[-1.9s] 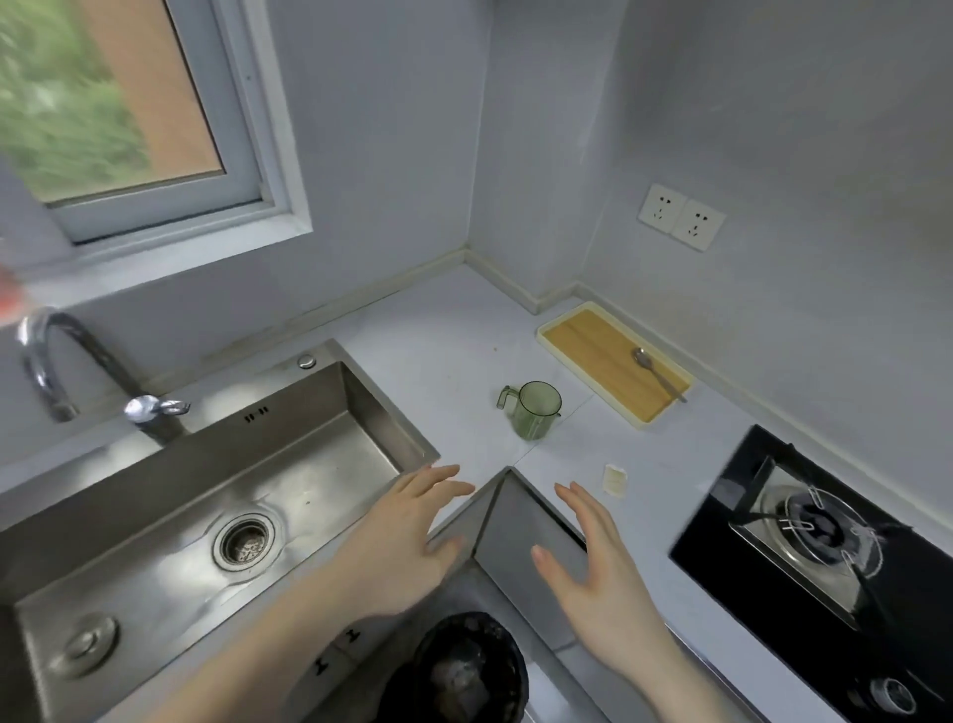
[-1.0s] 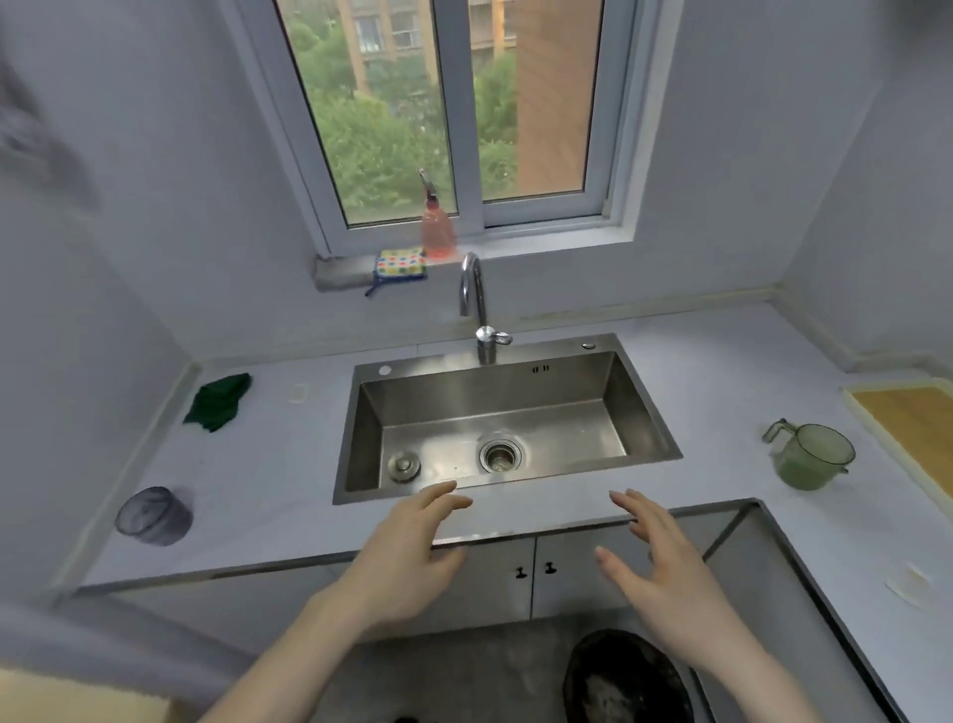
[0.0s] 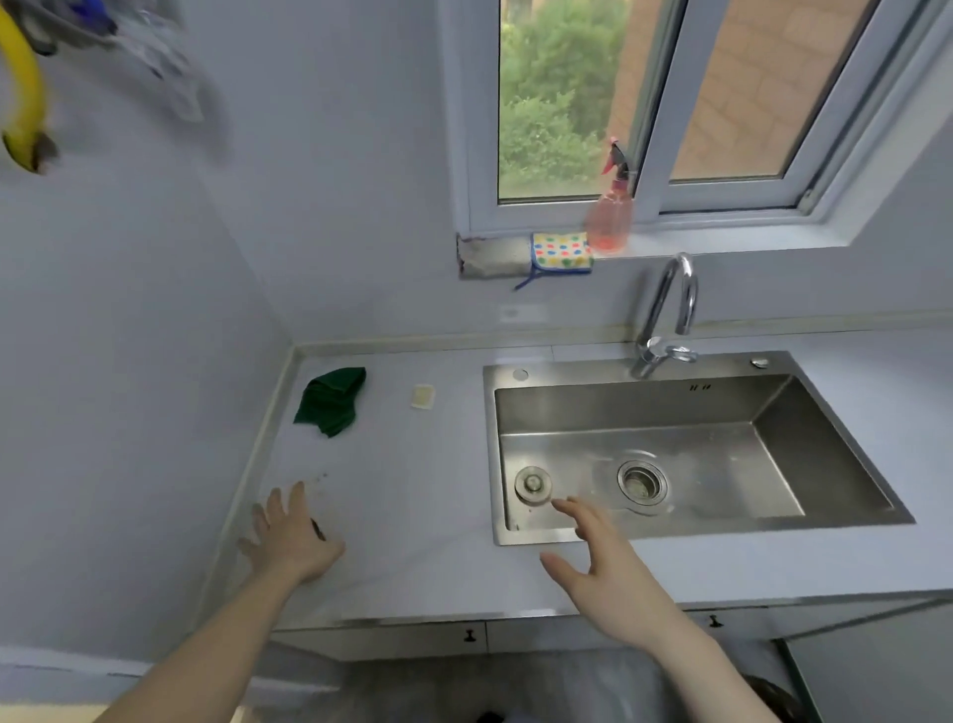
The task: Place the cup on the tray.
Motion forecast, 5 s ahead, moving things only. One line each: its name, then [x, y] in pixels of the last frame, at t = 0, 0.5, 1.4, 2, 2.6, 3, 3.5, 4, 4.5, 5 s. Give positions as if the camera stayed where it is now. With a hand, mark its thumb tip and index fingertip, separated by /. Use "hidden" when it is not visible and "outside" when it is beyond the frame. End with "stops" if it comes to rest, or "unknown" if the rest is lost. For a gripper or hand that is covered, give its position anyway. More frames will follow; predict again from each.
short gray glass tumbler: [316, 532] [394, 525] [942, 603] outside outside outside outside stops
left hand: [341, 544]/[293, 484] [420, 546]/[394, 499] outside outside outside outside outside unknown
right hand: [548, 554]/[552, 499] [628, 579]/[642, 524] outside outside outside outside outside unknown

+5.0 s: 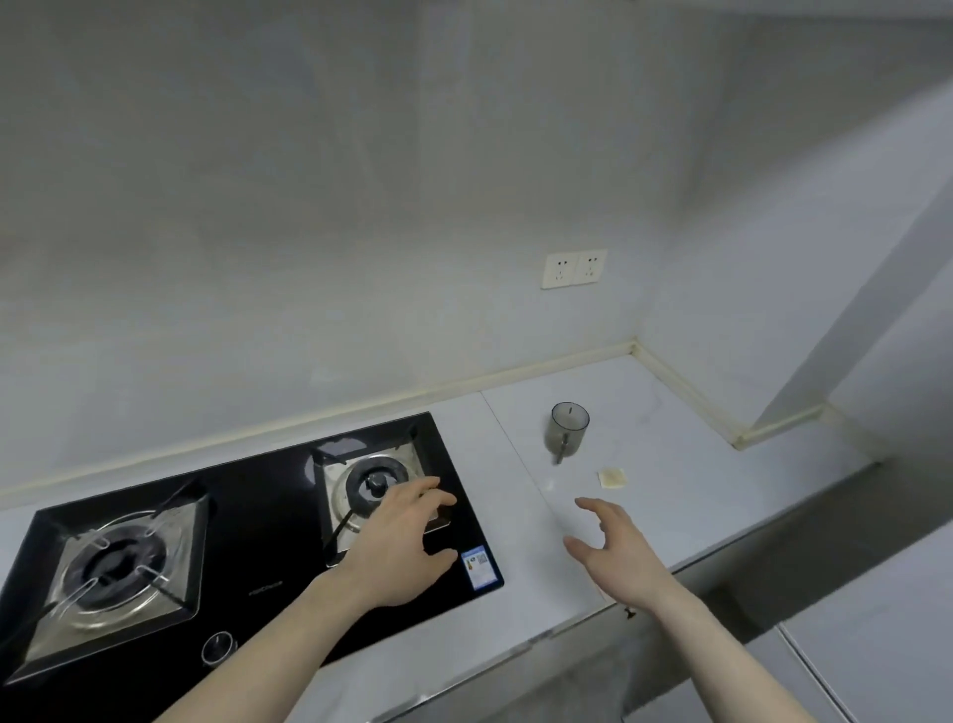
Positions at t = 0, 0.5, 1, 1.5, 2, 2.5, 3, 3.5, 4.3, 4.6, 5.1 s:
ribbed smoky glass mug: [566, 429] [566, 429] [558, 427] [412, 500] outside outside outside outside outside outside outside
left hand: [455, 545]/[457, 491] [440, 527]/[425, 480] [446, 551]/[417, 511] [366, 653]/[326, 617] outside outside unknown
right hand: [567, 540]/[576, 502] [562, 469]/[565, 451] [548, 445]/[542, 437] [434, 502]/[420, 491] [232, 713]/outside outside outside outside outside outside outside

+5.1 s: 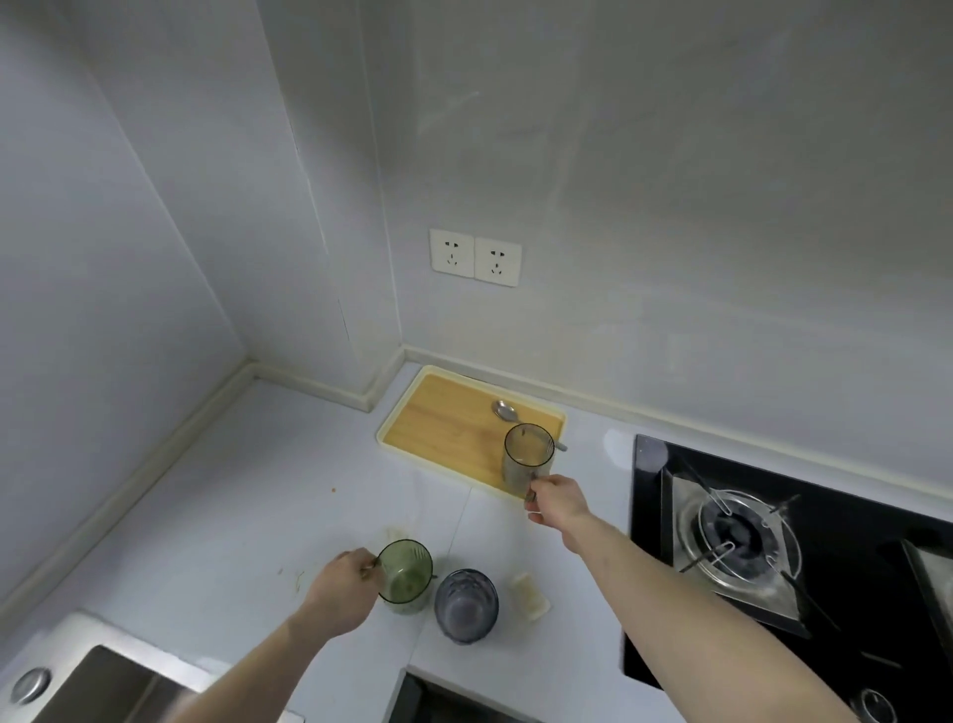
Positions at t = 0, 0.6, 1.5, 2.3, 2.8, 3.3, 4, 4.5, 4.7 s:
green glass mug: [405, 575] [400, 478] [403, 421] stops
short gray glass tumbler: [466, 605] [466, 605] [466, 605] [457, 559] [458, 442] [464, 435] [466, 443] stops
left hand: [374, 564]/[377, 575] [378, 479]/[371, 508] [394, 450]/[401, 450] [371, 556]/[377, 542] [330, 584]/[333, 565] [307, 616]/[309, 595] [306, 689]/[310, 664] outside outside
right hand: [537, 488]/[530, 491] [534, 512]/[545, 502] [516, 582]/[519, 562] [484, 551]/[474, 560] [472, 461]/[471, 454] [473, 458]/[482, 445] [476, 565]/[490, 533] [533, 639]/[525, 595] [528, 644]/[515, 605]

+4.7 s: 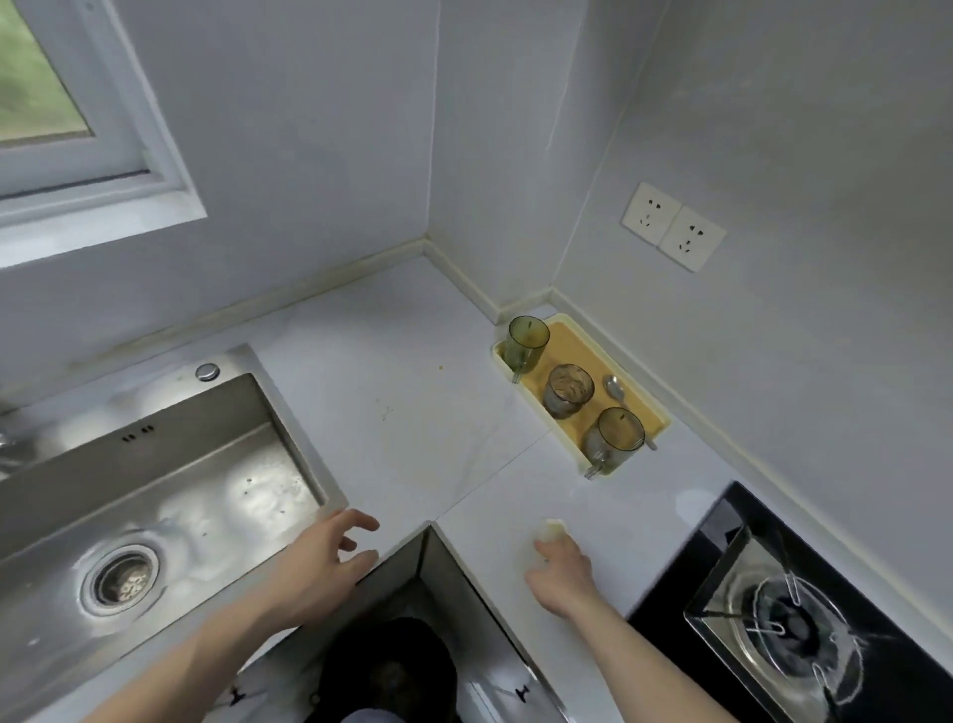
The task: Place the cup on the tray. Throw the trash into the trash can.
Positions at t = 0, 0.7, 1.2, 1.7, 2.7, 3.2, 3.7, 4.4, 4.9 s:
pale oblong paper scrap: [552, 531] [421, 666] hidden hidden hidden hidden hidden hidden hidden
left hand: [374, 546]/[379, 528] outside outside unknown
right hand: [537, 568]/[540, 537] [434, 716]/[420, 676] outside outside unknown

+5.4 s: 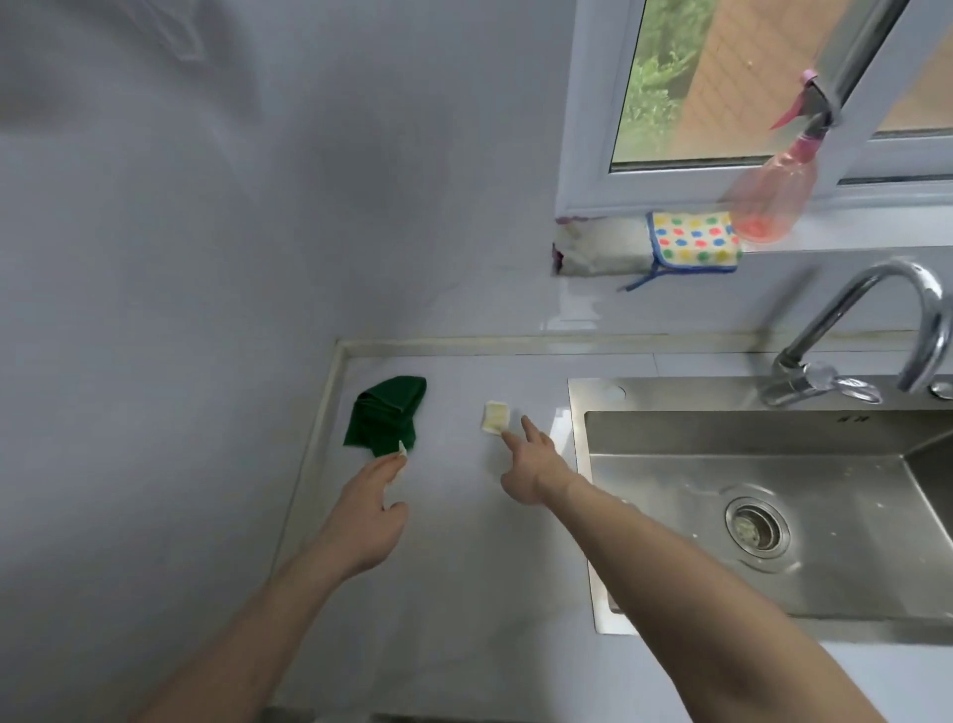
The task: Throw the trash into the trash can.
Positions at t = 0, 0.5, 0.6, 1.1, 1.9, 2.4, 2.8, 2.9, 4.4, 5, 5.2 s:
pale square paper scrap: [496, 417] [497, 426] [502, 444] outside outside outside hidden hidden hidden hidden hidden
whitish folded paper scrap: [402, 449] [397, 451] [407, 461] [640, 613] outside outside outside outside hidden hidden hidden
left hand: [395, 504]/[401, 455] [386, 500]/[399, 449] [396, 503]/[412, 454] [649, 642]/[677, 608] outside outside outside outside unknown
right hand: [512, 476]/[505, 429] [494, 475]/[502, 443] [501, 485]/[510, 456] outside outside outside outside outside unknown

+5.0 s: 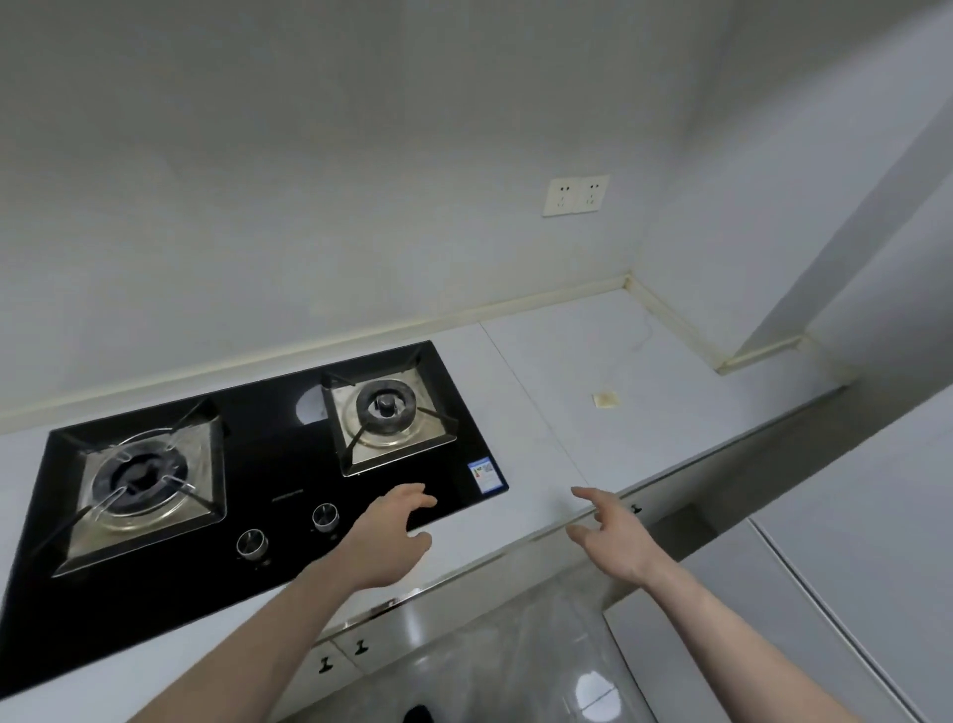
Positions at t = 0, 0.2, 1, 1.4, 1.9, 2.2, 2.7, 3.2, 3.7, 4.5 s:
yellowish paper scrap: [605, 400] [605, 400] [604, 394] [576, 394] [377, 537] [241, 709] outside outside hidden hidden
left hand: [424, 535]/[435, 499] [456, 503]/[462, 469] [478, 512]/[460, 485] [461, 544]/[439, 520] [348, 668]/[319, 635] outside outside outside outside unknown
right hand: [571, 530]/[573, 492] [581, 493]/[583, 462] [600, 412]/[596, 406] [591, 418]/[580, 404] [417, 557]/[383, 541] outside/[247, 707] outside outside outside unknown

